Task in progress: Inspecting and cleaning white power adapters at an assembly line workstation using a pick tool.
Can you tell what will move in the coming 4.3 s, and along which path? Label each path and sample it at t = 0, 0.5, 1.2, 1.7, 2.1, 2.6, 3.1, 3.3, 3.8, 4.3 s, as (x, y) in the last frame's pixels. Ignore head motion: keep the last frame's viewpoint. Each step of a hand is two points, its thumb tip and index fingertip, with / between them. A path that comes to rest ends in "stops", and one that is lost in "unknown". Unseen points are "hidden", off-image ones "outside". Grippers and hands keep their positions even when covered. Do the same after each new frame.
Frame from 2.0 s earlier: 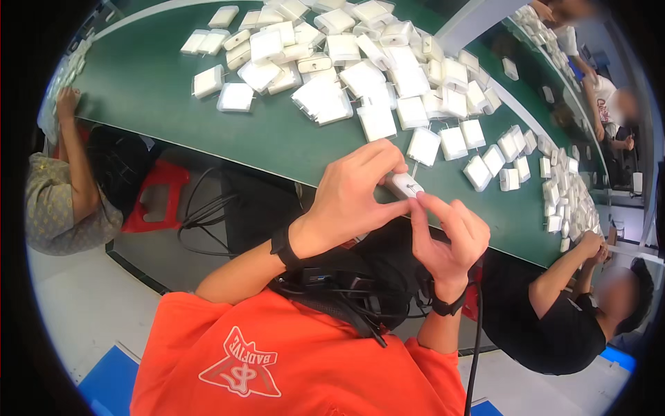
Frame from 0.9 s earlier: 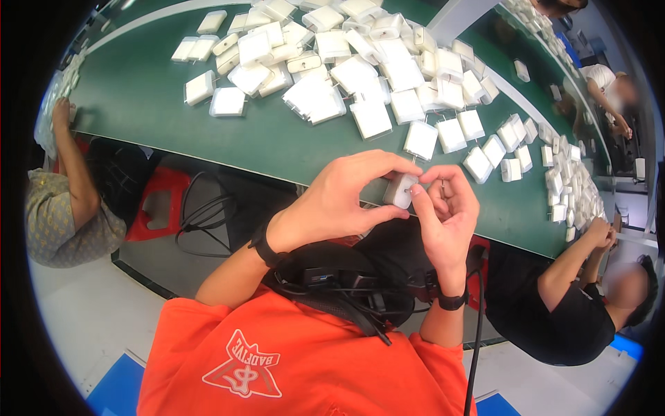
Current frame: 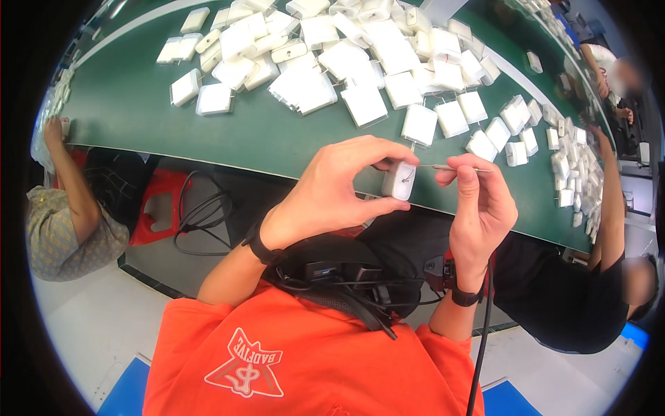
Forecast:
thin metal pick tool: (455, 168) (450, 169) (433, 144) (451, 173) (450, 171) (449, 169) stops
right hand: (457, 164)/(449, 159) (452, 165)/(443, 162) (439, 132)/(430, 141) (419, 179)/(421, 168) (416, 168)/(419, 161) (445, 160)/(437, 157) (450, 161)/(439, 159) (446, 160)/(435, 161) stops

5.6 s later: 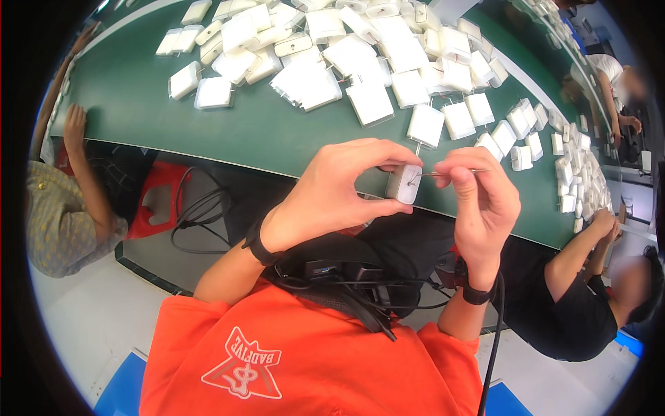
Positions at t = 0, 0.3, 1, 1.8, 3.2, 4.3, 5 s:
thin metal pick tool: (451, 173) (453, 177) (454, 175) (465, 186) (456, 172) (435, 147) (453, 176)
right hand: (446, 165)/(442, 164) (452, 171)/(444, 169) (451, 170)/(438, 171) (451, 182)/(447, 181) (454, 166)/(443, 163) (430, 138)/(423, 147) (448, 169)/(445, 170)

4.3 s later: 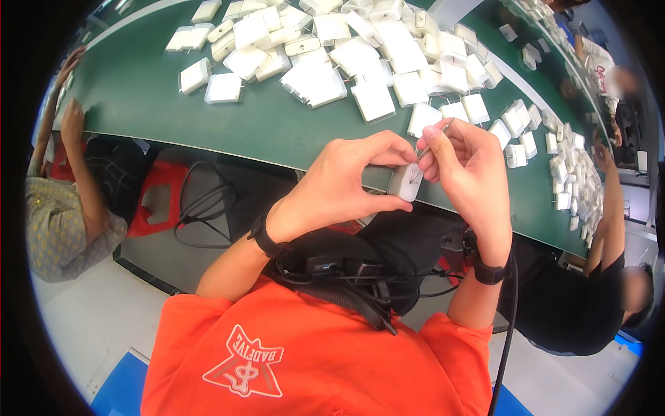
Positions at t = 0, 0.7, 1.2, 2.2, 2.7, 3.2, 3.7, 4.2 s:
white power adapter: (406, 181) (406, 178) (406, 177) (406, 179) (408, 180) (529, 14) (478, 17) (478, 17)
white power adapter: (476, 71) (476, 71) (476, 71) (476, 71) (476, 71) (476, 71) (476, 72) (428, 172)
thin metal pick tool: (433, 142) (451, 169) (448, 169) (460, 171) hidden hidden hidden hidden
left hand: (406, 206)/(409, 156) (403, 205)/(410, 159) (407, 207)/(406, 152) (407, 204)/(406, 155) (402, 213)/(420, 156) (397, 195)/(398, 114) (388, 193)/(394, 150) (416, 198)/(433, 148)
right hand: (428, 134)/(421, 144) (445, 163)/(443, 164) (438, 163)/(435, 160) (455, 164)/(447, 165) (412, 193)/(415, 165) (564, 52)/(531, 46) (468, 85)/(487, 79) (435, 198)/(448, 155)

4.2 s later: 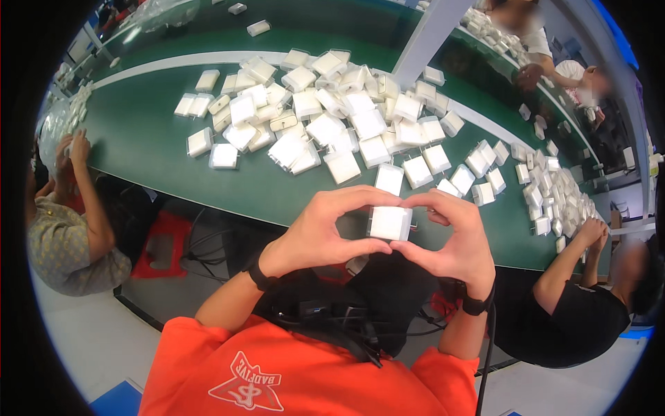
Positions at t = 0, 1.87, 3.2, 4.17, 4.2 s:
white power adapter: (390, 223) (375, 231) (368, 231) (370, 217) (368, 217)
left hand: (383, 246)/(393, 202) (379, 257)/(374, 220) (373, 253)/(384, 214) (370, 235)/(375, 214) (368, 233)/(373, 212)
right hand: (399, 244)/(407, 207) (393, 229)/(397, 224) (384, 235)/(388, 227) (391, 212)/(393, 208) (388, 210)/(391, 205)

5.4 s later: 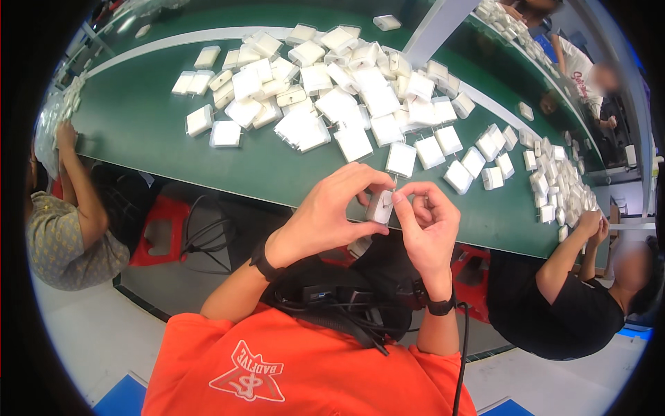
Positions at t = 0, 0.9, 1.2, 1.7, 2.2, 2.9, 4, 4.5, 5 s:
thin metal pick tool: hidden hidden (439, 203) (423, 198) (423, 199) (424, 198) hidden hidden hidden
right hand: (394, 196)/(398, 195) (433, 190)/(417, 195) (436, 196)/(426, 191) (421, 195)/(417, 193) (420, 195)/(416, 194) (420, 194)/(418, 193) (396, 200)/(392, 192) (397, 196)/(401, 192) (411, 194)/(408, 191)

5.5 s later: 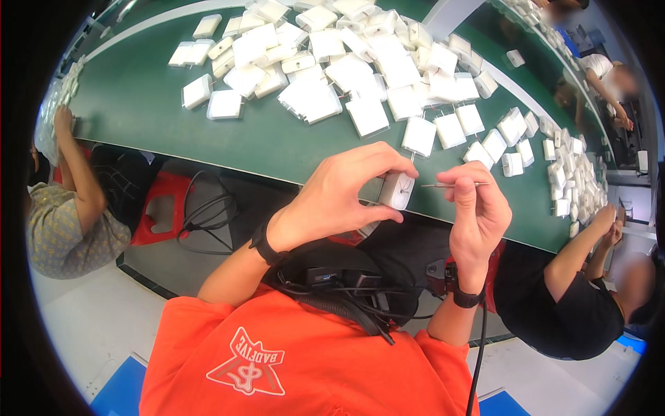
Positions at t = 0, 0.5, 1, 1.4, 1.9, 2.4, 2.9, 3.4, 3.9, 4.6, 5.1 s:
thin metal pick tool: (453, 185) (444, 183) (443, 181) (437, 178) (460, 170) (451, 179) (447, 178) (441, 178) (503, 180) (444, 189) (443, 187)
right hand: (454, 173)/(440, 173) (434, 175)/(428, 177) (437, 172)/(432, 177) (423, 171)/(423, 175) (455, 155)/(445, 162) (446, 167)/(441, 174) (433, 168)/(430, 172) (424, 171)/(421, 175) (501, 161)/(479, 163) (435, 182)/(424, 181) (435, 180)/(424, 179)

